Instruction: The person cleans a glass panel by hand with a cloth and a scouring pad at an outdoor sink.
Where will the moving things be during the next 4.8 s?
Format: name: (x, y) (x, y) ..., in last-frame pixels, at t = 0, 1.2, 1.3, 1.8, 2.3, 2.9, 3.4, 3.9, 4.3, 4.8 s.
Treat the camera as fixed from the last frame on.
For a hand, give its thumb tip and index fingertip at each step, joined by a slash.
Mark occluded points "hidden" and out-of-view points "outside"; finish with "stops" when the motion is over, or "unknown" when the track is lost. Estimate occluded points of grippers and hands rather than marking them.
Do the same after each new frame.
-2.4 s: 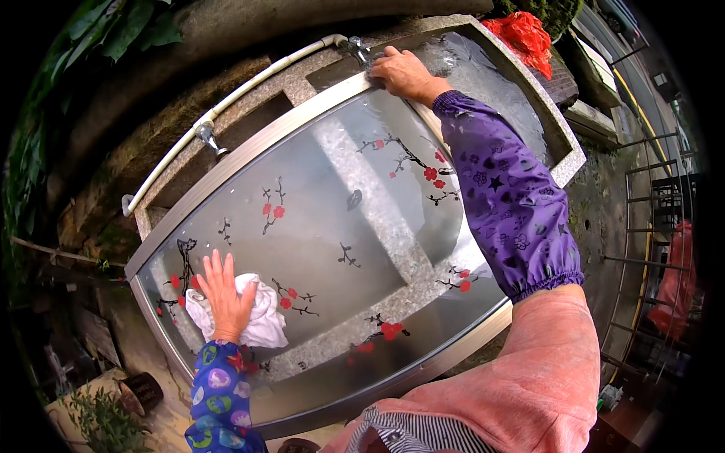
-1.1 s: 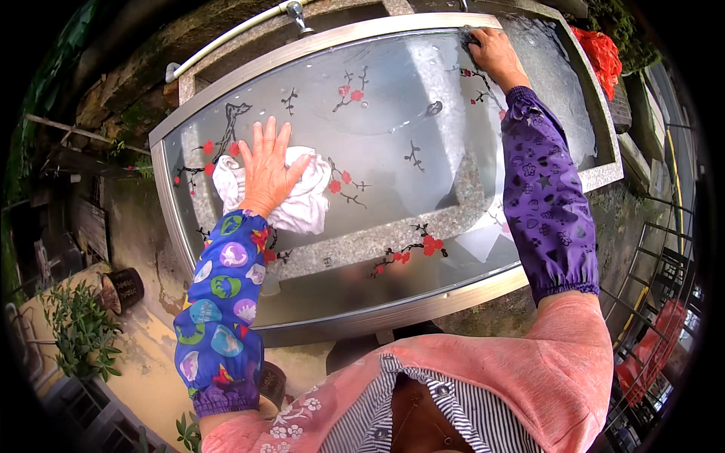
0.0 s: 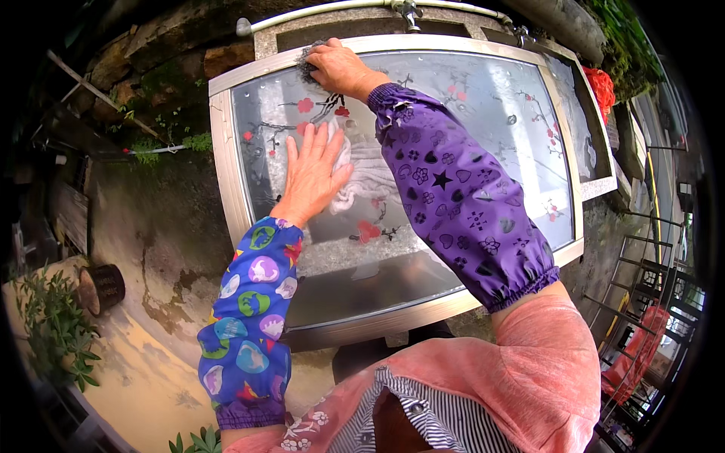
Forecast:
steel wool scouring pad: (310, 63) (305, 54) (334, 44) (246, 76) (240, 78) (244, 76) (255, 125) (255, 127) (241, 87) (237, 126)
left hand: (349, 167)/(339, 131) (341, 174)/(323, 135) (320, 170)/(304, 129) (275, 158)/(234, 129) (283, 158)/(241, 129) (288, 160)/(246, 128) (291, 156)/(250, 134) (291, 154)/(258, 130) (294, 183)/(286, 163) (296, 227)/(299, 214)
right hand: (324, 68)/(320, 54) (317, 60)/(312, 51) (344, 45)/(341, 38) (261, 77)/(260, 67) (254, 79)/(254, 72) (249, 76)/(248, 66) (262, 133)/(251, 120) (260, 136)/(249, 126) (247, 97)/(241, 89) (241, 134)/(236, 127)

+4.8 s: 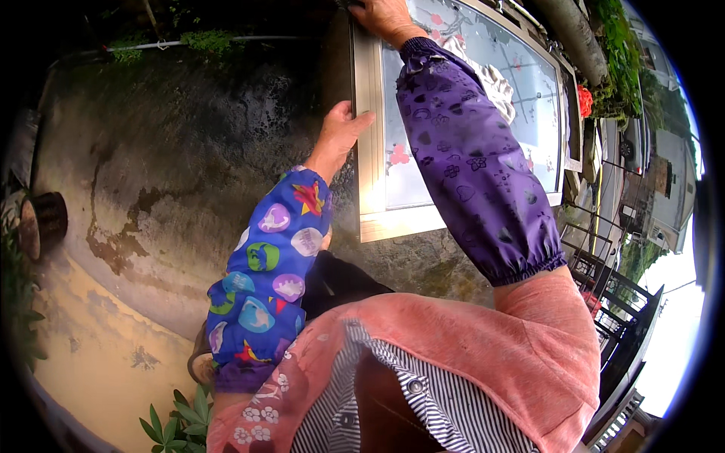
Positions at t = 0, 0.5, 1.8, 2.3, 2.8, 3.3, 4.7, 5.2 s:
steel wool scouring pad: (347, 3) (347, 86) (345, 171) (413, 191) (477, 185) (374, 156) (350, 170) (336, 13)
left hand: (373, 113)/(367, 105) (366, 169)/(362, 158) (321, 152)/(360, 152) (351, 156)/(349, 151) (336, 154)/(330, 148) (316, 151)/(319, 150) (325, 164)/(313, 162) (327, 195)/(317, 191)
right hand: (347, 12)/(342, 4) (360, 96)/(351, 81) (355, 192)/(353, 180) (401, 199)/(404, 191) (476, 186)/(481, 178) (374, 168)/(369, 160) (354, 178)/(348, 169) (337, 15)/(332, 11)

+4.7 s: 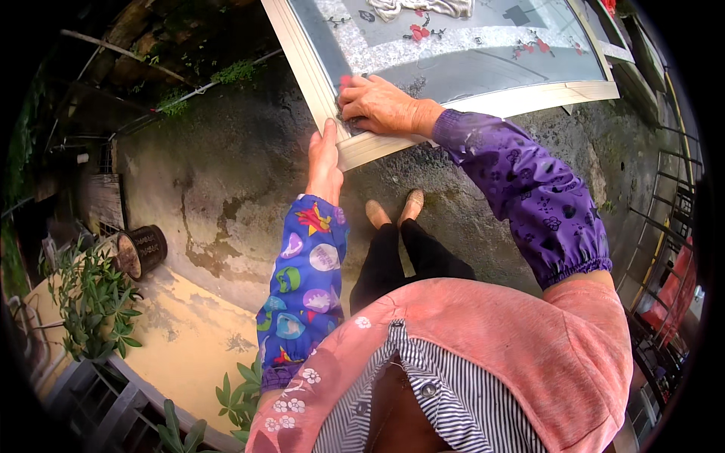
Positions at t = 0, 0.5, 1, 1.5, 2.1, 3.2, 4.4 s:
steel wool scouring pad: (349, 116) (289, 9) (315, 71) outside (285, 11) (272, 44) (502, 30)
left hand: (328, 119)/(329, 124) (338, 144)/(336, 145) (314, 106)/(305, 107) (330, 107)/(316, 113) (337, 100)/(317, 106) (301, 87)/(310, 85) (365, 92)/(344, 62)
right hand: (356, 122)/(346, 115) (290, 10)/(286, 10) (330, 89)/(323, 85) outside (291, 13)/(283, 11) (279, 53)/(271, 48) (501, 32)/(503, 25)

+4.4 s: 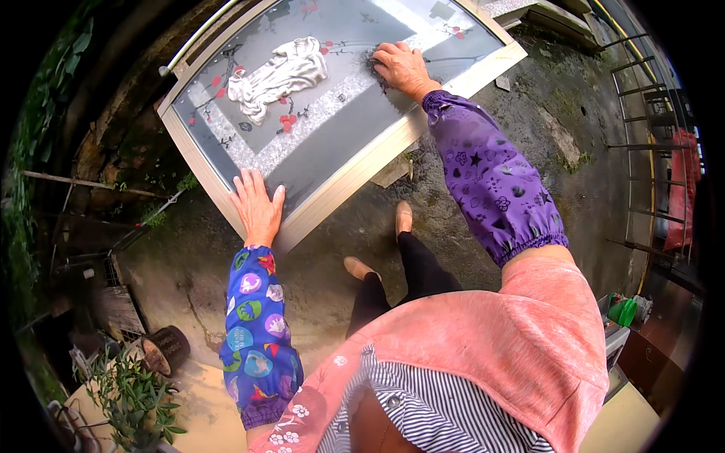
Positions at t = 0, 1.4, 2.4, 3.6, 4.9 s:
steel wool scouring pad: (376, 63) (449, 48) (326, 159) (448, 86) (413, 94)
left hand: (279, 187)/(253, 168) (330, 139)/(315, 111) (284, 160)/(279, 145) (304, 154)/(268, 143) (317, 184)/(300, 166)
right hand: (376, 67)/(376, 57) (454, 55)/(445, 46) (348, 164)/(337, 171) (452, 98)/(446, 89) (421, 102)/(413, 92)

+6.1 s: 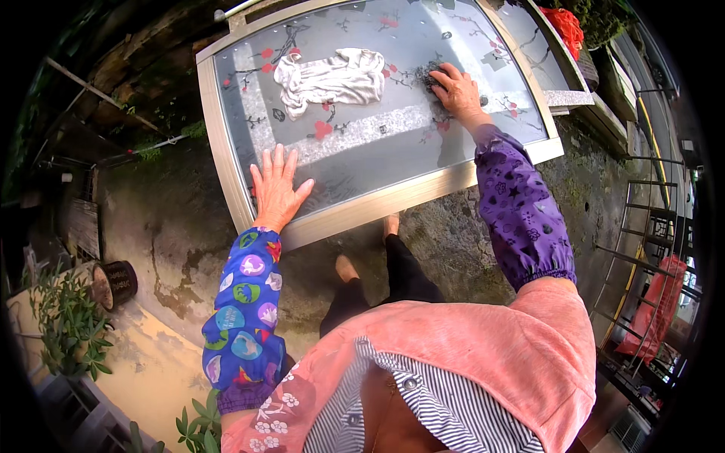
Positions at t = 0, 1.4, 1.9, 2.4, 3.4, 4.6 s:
white cloth: (330, 79) (313, 164) (310, 162) (315, 164) (315, 168) (325, 183)
steel wool scouring pad: (432, 78) (301, 116) (285, 67) (377, 12) (288, 26) (247, 75)
left hand: (309, 183)/(294, 150) (316, 187)/(301, 164) (329, 189)/(312, 164) (329, 154)/(303, 122) (330, 155)/(309, 128) (344, 205)/(320, 174)
right hand: (435, 88)/(432, 74) (320, 132)/(303, 122) (294, 83)/(288, 70) (374, 20)/(375, 11) (292, 42)/(287, 28) (261, 74)/(245, 66)

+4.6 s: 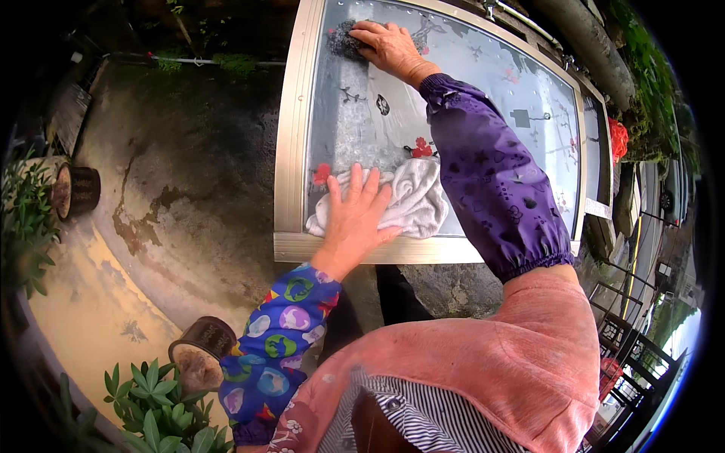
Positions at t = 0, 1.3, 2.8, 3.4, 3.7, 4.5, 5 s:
white cloth: (391, 200) (380, 214) stops
steel wool scouring pad: (348, 41) (327, 113) (320, 17) (303, 13) (402, 22) (423, 19) (432, 18)
left hand: (395, 227)/(386, 187) (314, 215)/(296, 187) (365, 238)/(353, 198) (363, 234)/(345, 189) (351, 237)/(332, 191) (370, 164)/(370, 122) (399, 110)/(398, 70)
right hand: (363, 49)/(352, 31) (339, 133)/(330, 117) (324, 23)/(323, 13) (313, 19)/(315, 12) (406, 30)/(405, 18) (433, 32)/(428, 20) (430, 32)/(427, 25)

